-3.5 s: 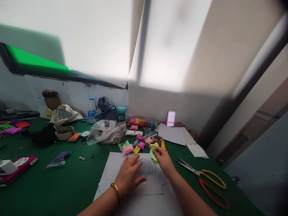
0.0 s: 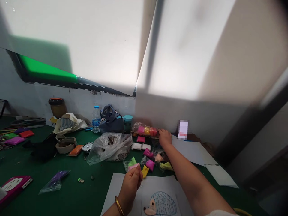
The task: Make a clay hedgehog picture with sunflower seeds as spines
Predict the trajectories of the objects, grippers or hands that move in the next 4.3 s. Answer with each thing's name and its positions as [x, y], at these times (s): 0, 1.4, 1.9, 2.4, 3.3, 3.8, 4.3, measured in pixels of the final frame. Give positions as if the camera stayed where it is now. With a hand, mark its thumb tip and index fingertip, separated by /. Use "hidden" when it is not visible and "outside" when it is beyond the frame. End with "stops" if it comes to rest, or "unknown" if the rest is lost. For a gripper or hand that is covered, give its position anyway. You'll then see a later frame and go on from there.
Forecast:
clear bag of multicolored clay packets: [147, 131] [164, 176] [163, 159] [163, 158] [160, 171] [164, 174] [163, 157]
left hand: [140, 165]/[141, 179] [153, 184]/[150, 191] [125, 165]/[128, 156] [124, 178]/[135, 168] [148, 163]/[149, 168] [153, 164]/[154, 168] [155, 180]/[153, 180]
right hand: [160, 135]/[158, 131] [176, 177]/[169, 161] [177, 172]/[175, 155] [173, 172]/[174, 152] [161, 173]/[164, 156] [155, 158]/[156, 161] [157, 144]/[159, 150]

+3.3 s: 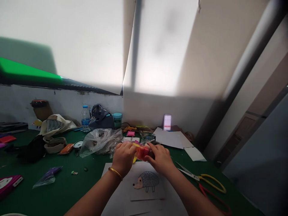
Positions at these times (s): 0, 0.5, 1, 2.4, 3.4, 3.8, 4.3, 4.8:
clear bag of multicolored clay packets: [142, 151] [145, 153] [146, 144] [140, 144] [138, 143] [138, 140] stops
left hand: [134, 150]/[135, 153] [137, 149]/[139, 152] [140, 161]/[138, 161] [139, 148]/[137, 150] [139, 148]/[139, 147] [139, 143]/[140, 144] [139, 141]/[139, 140] [139, 145]/[140, 142]
right hand: [145, 156]/[148, 144] [140, 146]/[142, 148] [142, 135]/[145, 140] [144, 128]/[140, 131] [147, 152]/[144, 138] [147, 145]/[144, 134] stops

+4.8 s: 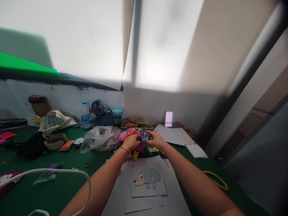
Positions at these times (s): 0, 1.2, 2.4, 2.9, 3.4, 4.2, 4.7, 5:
clear bag of multicolored clay packets: [139, 136] [141, 129] stops
small purple clay packet: hidden [125, 148] [138, 156] [145, 163] [145, 163] [139, 160] stops
left hand: [140, 142]/[142, 139] [123, 150]/[122, 148] [135, 157]/[136, 153] [142, 165]/[141, 163] [141, 168]/[140, 171] stops
right hand: [147, 142]/[145, 131] [156, 135]/[155, 128] [151, 164]/[145, 152] [143, 168]/[143, 157] [145, 168]/[143, 157] [142, 170]/[144, 172] [145, 169]/[144, 173] [145, 166]/[144, 171]

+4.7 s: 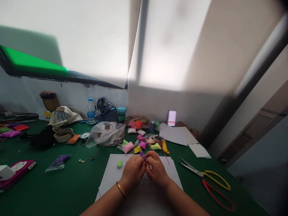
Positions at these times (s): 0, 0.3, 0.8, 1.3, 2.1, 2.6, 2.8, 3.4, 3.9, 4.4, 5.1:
small purple clay packet: [143, 155] [142, 156] [144, 158] [146, 162] [148, 160] [148, 159] [148, 159] [149, 161] [149, 161] [148, 159] [151, 160]
left hand: [144, 162]/[144, 167] [143, 161]/[143, 167] [144, 163]/[143, 169] [142, 160]/[139, 165] [143, 159]/[143, 160] [145, 161]/[146, 155] [145, 160]/[146, 158] [146, 159]/[146, 156] [146, 161]/[147, 157] [145, 161]/[146, 157] [146, 154]/[146, 153]
right hand: [147, 164]/[146, 167] [147, 161]/[146, 166] [148, 162]/[149, 167] [144, 175]/[146, 151] [148, 162]/[145, 157] [147, 162]/[145, 159] [147, 161]/[145, 160] [147, 163]/[145, 162] [147, 163]/[146, 167] [148, 161]/[147, 163] [147, 162]/[146, 154]

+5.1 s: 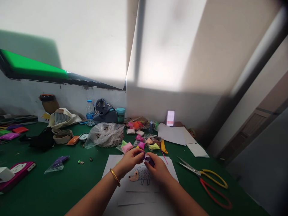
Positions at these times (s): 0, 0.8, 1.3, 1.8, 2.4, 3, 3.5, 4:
small purple clay packet: [149, 160] [156, 155] [161, 152] stops
purple clay lump: [142, 156] hidden hidden hidden hidden [143, 163] [143, 164] [133, 151]
left hand: [145, 154]/[145, 153] [142, 156]/[144, 152] [150, 156]/[157, 152] [145, 153]/[154, 149] [136, 146]/[150, 147] [144, 159]/[143, 148] [144, 166]/[145, 161] [134, 151]/[134, 150]
right hand: [146, 162]/[145, 154] [155, 151]/[153, 141] [132, 181]/[127, 151] [133, 179]/[128, 152] [135, 178]/[133, 153] [141, 170]/[140, 155] [144, 168]/[142, 162] [157, 157]/[152, 156]

